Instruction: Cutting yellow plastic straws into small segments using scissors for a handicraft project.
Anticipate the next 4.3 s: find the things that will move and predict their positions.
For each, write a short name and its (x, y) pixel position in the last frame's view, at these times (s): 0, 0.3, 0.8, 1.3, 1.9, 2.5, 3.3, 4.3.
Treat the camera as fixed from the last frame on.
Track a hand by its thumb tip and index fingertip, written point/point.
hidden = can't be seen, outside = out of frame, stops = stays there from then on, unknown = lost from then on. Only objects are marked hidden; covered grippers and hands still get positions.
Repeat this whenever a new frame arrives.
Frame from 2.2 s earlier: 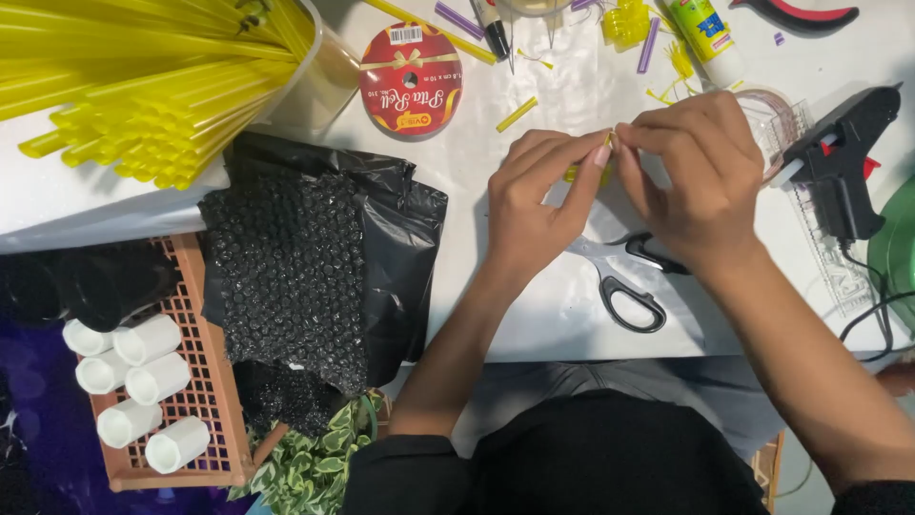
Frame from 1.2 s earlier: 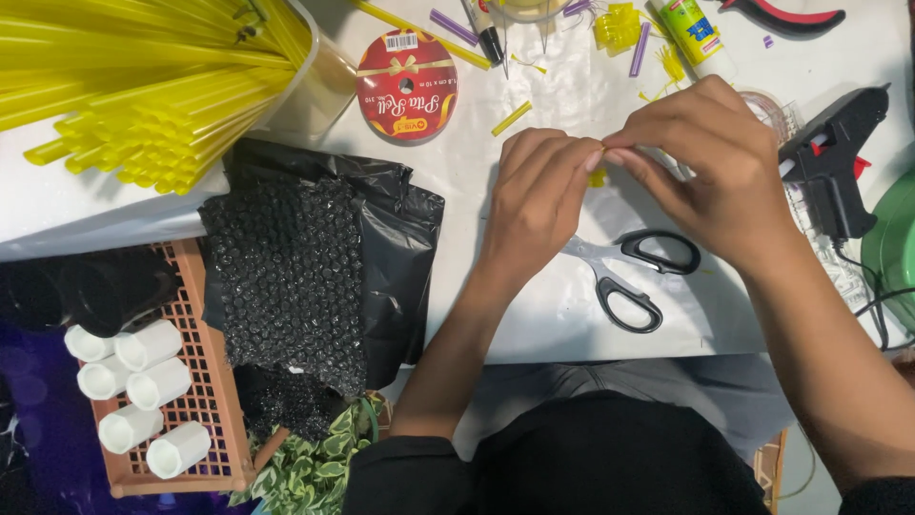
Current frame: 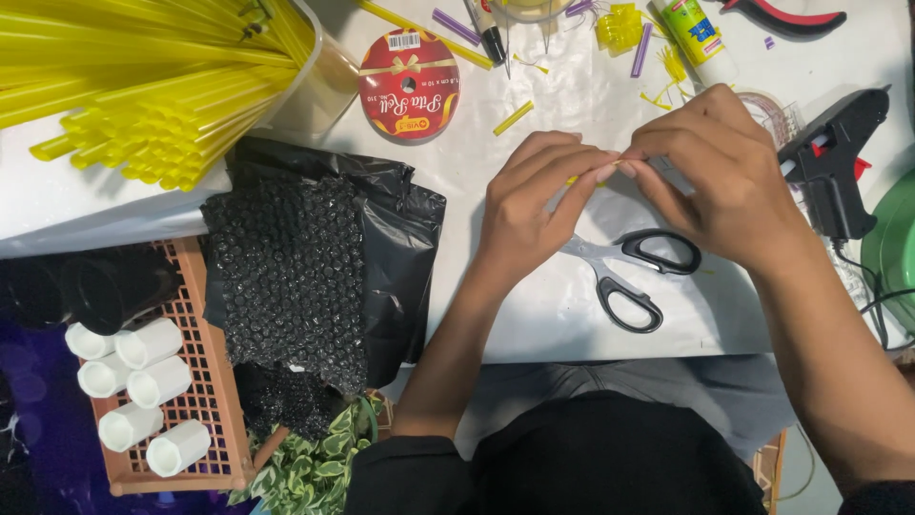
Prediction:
short yellow straw segment: (589, 173) (598, 166) (588, 169) (589, 170) (592, 172) (593, 174) (595, 177) (609, 164)
right hand: (624, 158)/(636, 153) (624, 160)/(633, 164) (622, 161)/(624, 166) (615, 161)/(627, 174) (635, 161)/(635, 168) (633, 156)/(634, 176) (627, 164)/(632, 173) (602, 161)/(617, 179)

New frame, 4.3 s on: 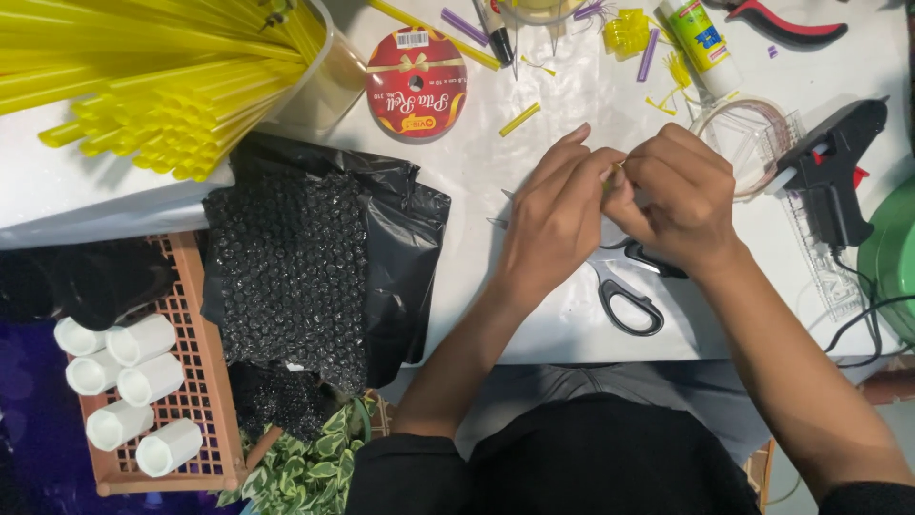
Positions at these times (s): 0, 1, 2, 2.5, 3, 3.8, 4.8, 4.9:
short yellow straw segment: (618, 167) (591, 168) (592, 154) (592, 147) (602, 138) (589, 157) (580, 162) (579, 163)
left hand: (602, 164)/(623, 151) (613, 163)/(620, 165) (611, 164)/(614, 164) (580, 139)/(576, 130) (530, 120)/(525, 105) (523, 122)/(531, 106) stops
right hand: (610, 165)/(623, 183) (617, 162)/(612, 183) (604, 150)/(602, 189) (587, 164)/(606, 148) (621, 137)/(628, 132) (612, 160)/(606, 145) (603, 173)/(582, 151) (603, 172)/(584, 154)

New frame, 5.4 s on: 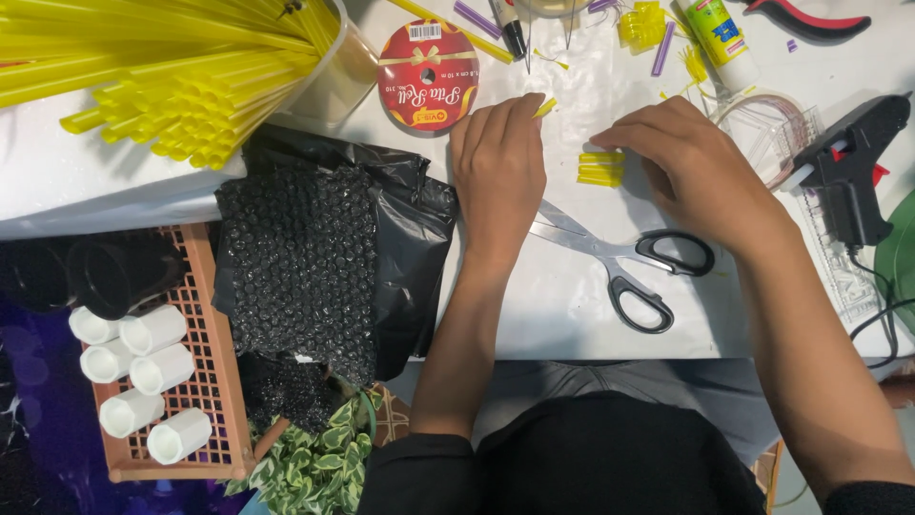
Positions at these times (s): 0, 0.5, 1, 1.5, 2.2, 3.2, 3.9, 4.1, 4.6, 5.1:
short yellow straw segment: (545, 109) (545, 108) (613, 130) (617, 146) (614, 155) (635, 136) (620, 153) (652, 161) (654, 157) (656, 153)
left hand: (531, 116)/(540, 101) (531, 116)/(540, 101) (597, 140)/(598, 114) (621, 151)/(615, 130) (610, 150)/(621, 151) (602, 137)/(617, 133) (623, 153)/(628, 143) (628, 165)/(637, 160) (642, 171)/(650, 169) (633, 163)/(650, 153)
right hand: (653, 159)/(596, 143) (646, 159)/(594, 146) (645, 122)/(631, 110) (642, 138)/(642, 133) (632, 130)/(650, 140) (650, 144)/(642, 119) (646, 137)/(652, 150) (646, 156)/(661, 161) (657, 167)/(668, 191) (661, 144)/(672, 169)

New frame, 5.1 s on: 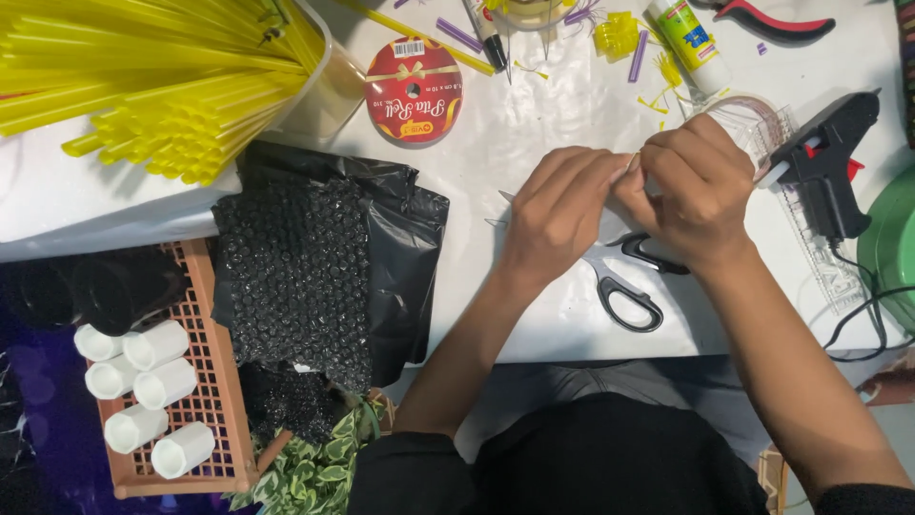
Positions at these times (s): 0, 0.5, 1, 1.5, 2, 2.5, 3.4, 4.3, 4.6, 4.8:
short yellow straw segment: (618, 156) (622, 149) (598, 163) (602, 160) (604, 168) (601, 164) (595, 156) (605, 143) (612, 132) (614, 129)
left hand: (610, 168)/(625, 159) (593, 154)/(595, 151) (588, 151)/(587, 149) (616, 165)/(621, 155) (605, 164)/(610, 153) (603, 175)/(609, 161) (594, 147)/(607, 132) (606, 141)/(611, 129) stops
right hand: (638, 150)/(650, 173) (627, 138)/(635, 156) (602, 157)/(603, 184) (624, 157)/(608, 181) (602, 164)/(603, 198) (604, 159)/(587, 183) (607, 152)/(601, 170) (616, 132)/(615, 140) (616, 123)/(619, 131) (618, 120)/(616, 126)

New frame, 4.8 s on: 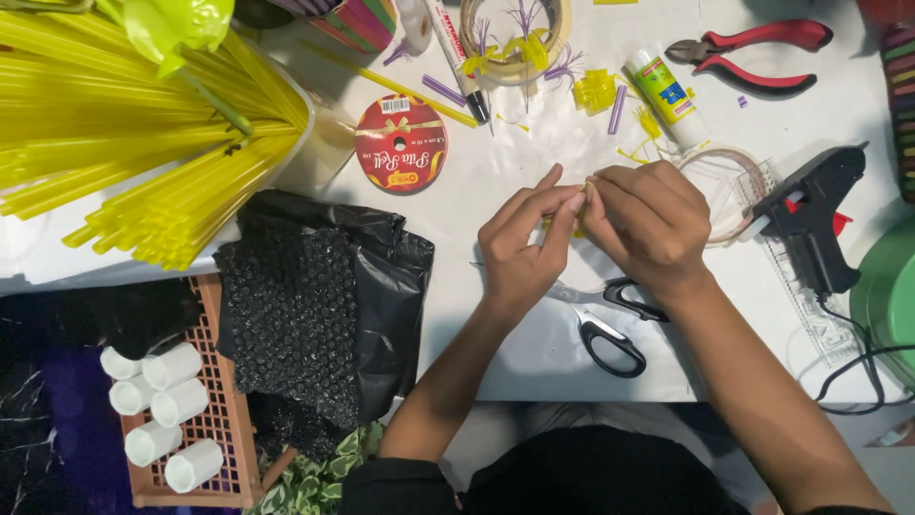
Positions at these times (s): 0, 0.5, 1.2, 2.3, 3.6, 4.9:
short yellow straw segment: (583, 190) (580, 198) (585, 209) (588, 215) stops
left hand: (579, 197)/(581, 189) (580, 196)/(582, 189) (585, 208)/(592, 199) (589, 213)/(597, 205) stops
right hand: (589, 181)/(587, 186) (588, 190)/(585, 192) (597, 200)/(590, 203) (596, 205)/(587, 213) (592, 201)/(588, 213) (602, 198)/(588, 216)

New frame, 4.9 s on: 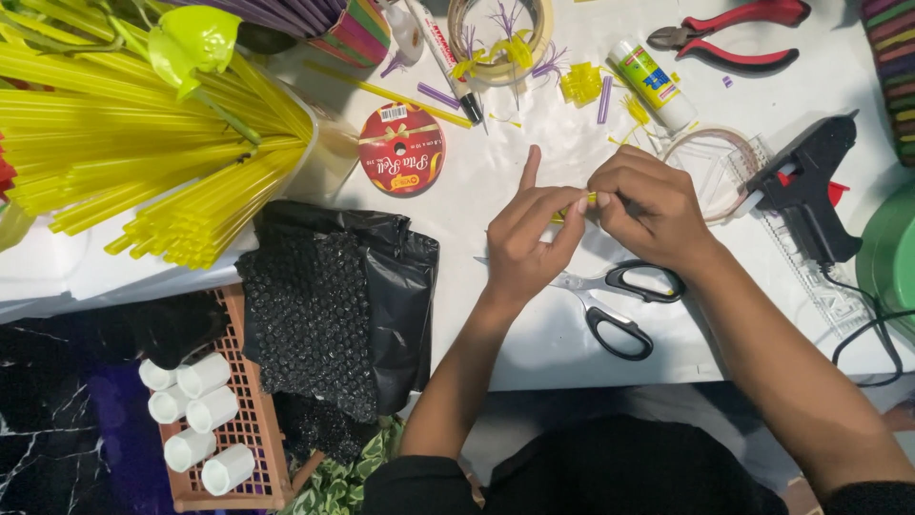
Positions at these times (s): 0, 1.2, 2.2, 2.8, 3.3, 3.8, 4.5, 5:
short yellow straw segment: (578, 205) (581, 184) (575, 184) (581, 198) (577, 196) (552, 190) (539, 197) (576, 221)
black-handled scissors: (593, 293) (593, 293) (593, 293) (593, 293) (593, 293) (593, 293) (743, 328) (720, 184)
left hand: (583, 199)/(589, 193) (577, 191)/(589, 180) (578, 197)/(573, 173) (582, 211)/(567, 170) (578, 208)/(574, 204) (550, 205)/(550, 200) (540, 216)/(539, 202) (557, 233)/(560, 239)
right hand: (594, 184)/(584, 203) (590, 175)/(595, 173) (587, 177)/(579, 174) (582, 184)/(584, 178) (584, 209)/(585, 213) (619, 312)/(631, 273) (705, 374)/(732, 350) (597, 231)/(639, 227)

